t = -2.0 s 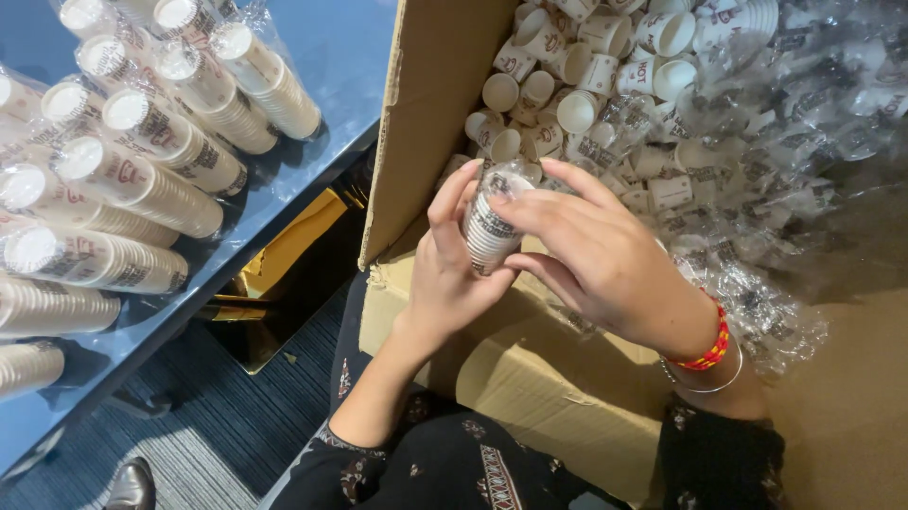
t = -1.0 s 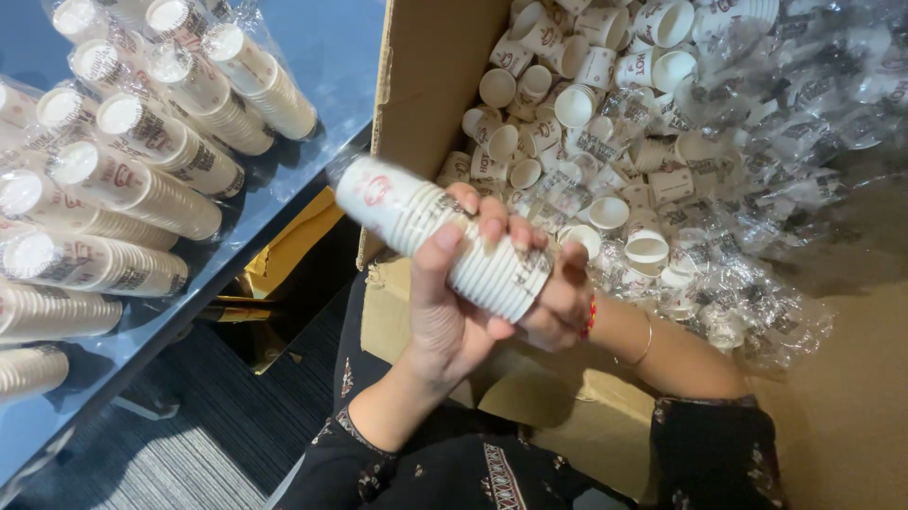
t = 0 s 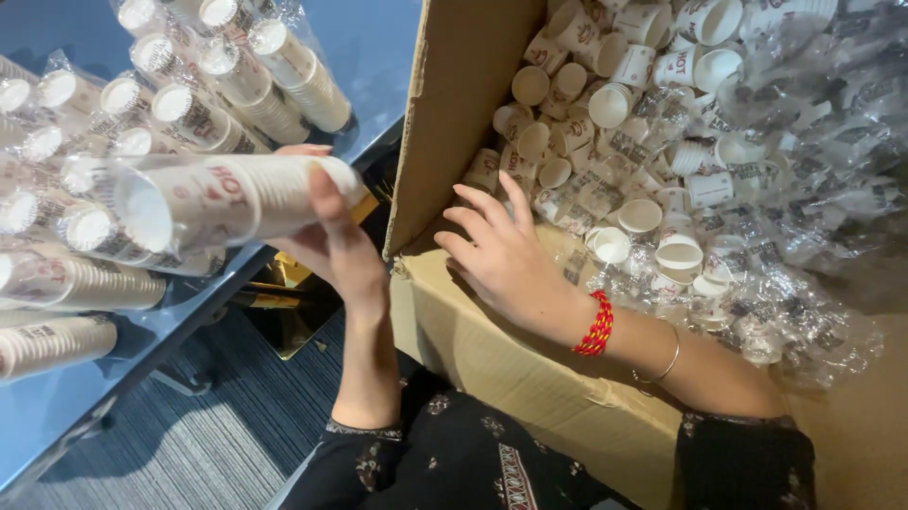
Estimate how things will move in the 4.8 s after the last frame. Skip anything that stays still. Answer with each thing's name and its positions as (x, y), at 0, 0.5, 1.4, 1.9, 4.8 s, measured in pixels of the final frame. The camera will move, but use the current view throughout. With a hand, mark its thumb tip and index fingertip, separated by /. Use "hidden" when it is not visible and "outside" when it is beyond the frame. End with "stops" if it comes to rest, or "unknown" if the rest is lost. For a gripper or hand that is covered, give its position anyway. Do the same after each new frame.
plastic-wrapped stack of paper cups: (238, 201) (273, 129) (262, 112) stops
left hand: (331, 171)/(257, 165) (317, 152)/(254, 146) (309, 145)/(283, 150) (512, 219)/(501, 216) (562, 270)/(558, 227)
right hand: (455, 259)/(447, 241) (473, 271)/(449, 240) (475, 275)/(451, 241) (486, 287)/(468, 258) unknown

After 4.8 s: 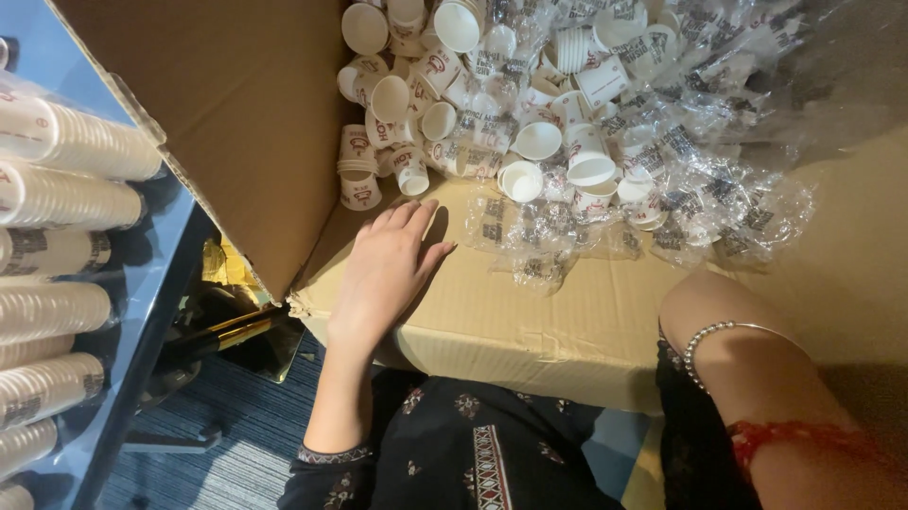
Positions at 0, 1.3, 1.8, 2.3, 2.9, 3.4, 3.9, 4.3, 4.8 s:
unwrapped stack of white paper cups: hidden hidden hidden hidden (386, 201) (387, 194) (360, 210) (370, 220) (372, 230)
left hand: (450, 246)/(429, 200) (425, 234)/(393, 186) (409, 234)/(378, 217) (409, 235)/(385, 222) (394, 223)/(367, 197) (415, 234)/(353, 174) (388, 220)/(330, 165) (392, 221)/(350, 179) (401, 235)/(343, 165)

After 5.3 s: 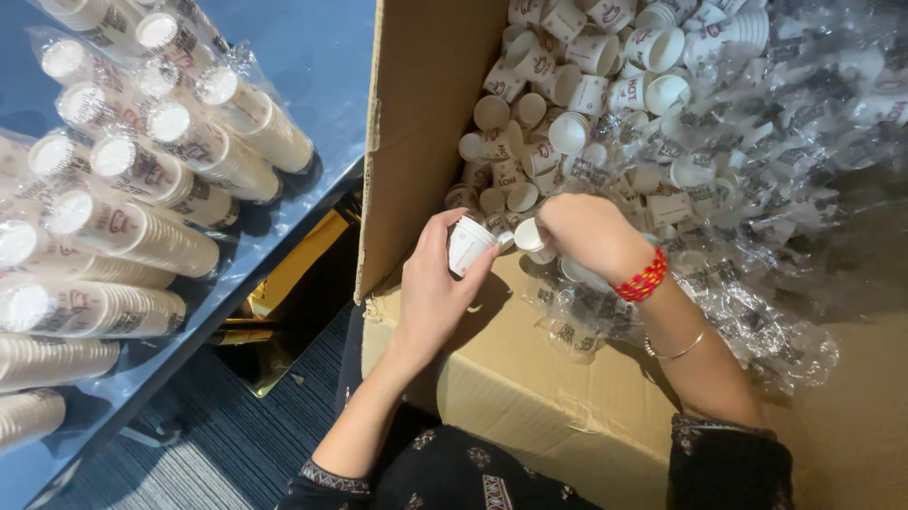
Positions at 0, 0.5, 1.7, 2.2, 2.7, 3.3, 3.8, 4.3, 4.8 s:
unwrapped stack of white paper cups: (470, 246) (481, 249) (493, 260) (498, 261) (459, 243) (475, 251) (474, 246) (465, 242) (486, 247)
left hand: (492, 250)/(462, 212) (505, 260)/(477, 214) (509, 268)/(498, 229) (521, 277)/(495, 206) (481, 239)/(453, 201) (500, 255)/(468, 200) (496, 248)/(473, 203) (489, 241)/(454, 198) (503, 256)/(489, 205)
right hand: (553, 243)/(557, 243) (504, 241)/(494, 244) (605, 205)/(614, 194) (553, 201)/(550, 193) (492, 223)/(499, 205) (514, 192)/(522, 198) (482, 216)/(482, 231) (498, 217)/(499, 210) (506, 191)/(500, 185)

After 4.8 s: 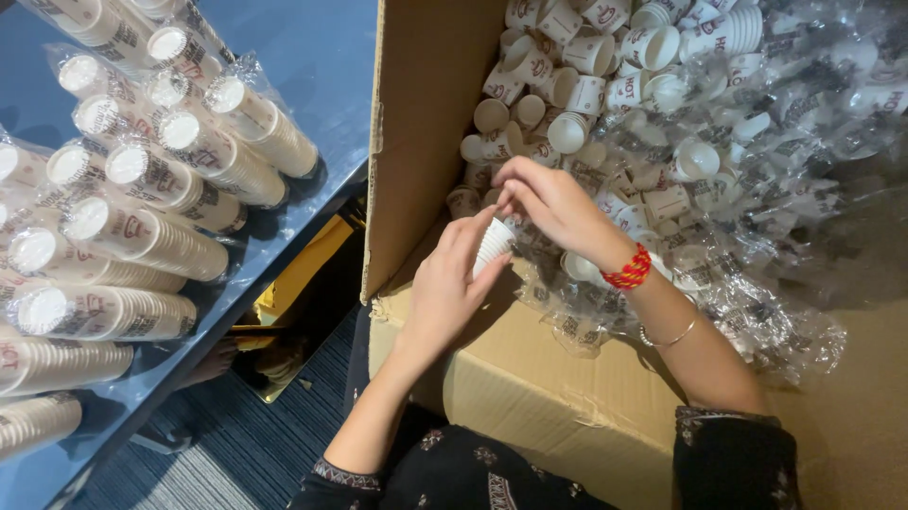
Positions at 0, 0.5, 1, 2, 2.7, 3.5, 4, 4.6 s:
right hand: (508, 193)/(503, 187) (610, 125)/(589, 109) (603, 139)/(602, 117) (614, 123)/(620, 98) (511, 209)/(499, 181) (512, 218)/(507, 200) (522, 203)/(524, 190) (516, 237)/(513, 220)

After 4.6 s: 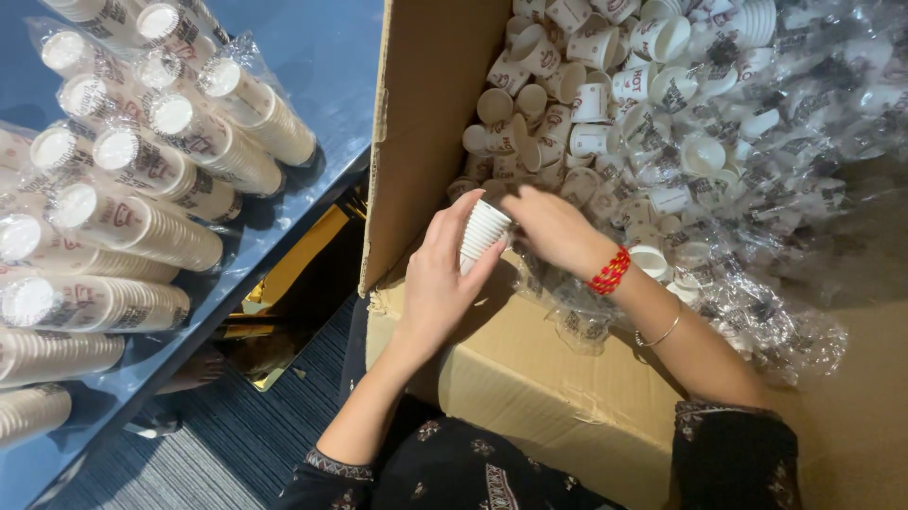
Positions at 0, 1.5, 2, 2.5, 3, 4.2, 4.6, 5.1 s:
unwrapped stack of white paper cups: (481, 238) (503, 252) (507, 254) (501, 248) (488, 244) (460, 230) (472, 243) (489, 245)
left hand: (501, 243)/(477, 192) (511, 277)/(508, 221) (511, 278)/(509, 226) (511, 269)/(499, 217) (500, 258)/(480, 211) (484, 229)/(438, 188) (496, 239)/(468, 211) (505, 252)/(475, 178)
right hand: (512, 223)/(510, 205) (530, 194)/(518, 177) (511, 182)/(507, 165) (519, 191)/(508, 176) (517, 178)/(515, 167) (510, 211)/(493, 178) (519, 200)/(513, 180) (539, 192)/(542, 171)

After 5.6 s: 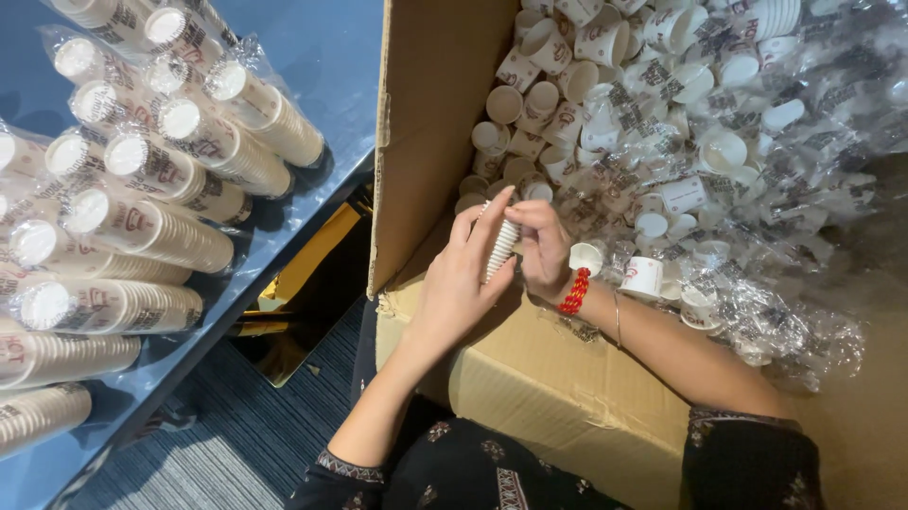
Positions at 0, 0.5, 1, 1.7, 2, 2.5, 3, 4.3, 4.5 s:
unwrapped stack of white paper cups: (498, 248) (485, 233) (490, 238) (499, 254) (503, 245) (499, 245) (426, 271) (234, 212) (236, 212)
left hand: (510, 267)/(504, 192) (506, 241)/(475, 181) (510, 252)/(486, 191) (511, 273)/(496, 216) (517, 280)/(486, 192) (465, 238)/(461, 182) (469, 287)/(432, 244) (290, 226)/(208, 215) (291, 229)/(211, 215)
right hand: (529, 224)/(515, 212) (513, 232)/(522, 217) (510, 231)/(513, 224) (513, 198)/(518, 162) (516, 198)/(505, 200) (523, 195)/(506, 202) (512, 248)/(489, 286) (449, 298)/(441, 295) (468, 270)/(465, 261)

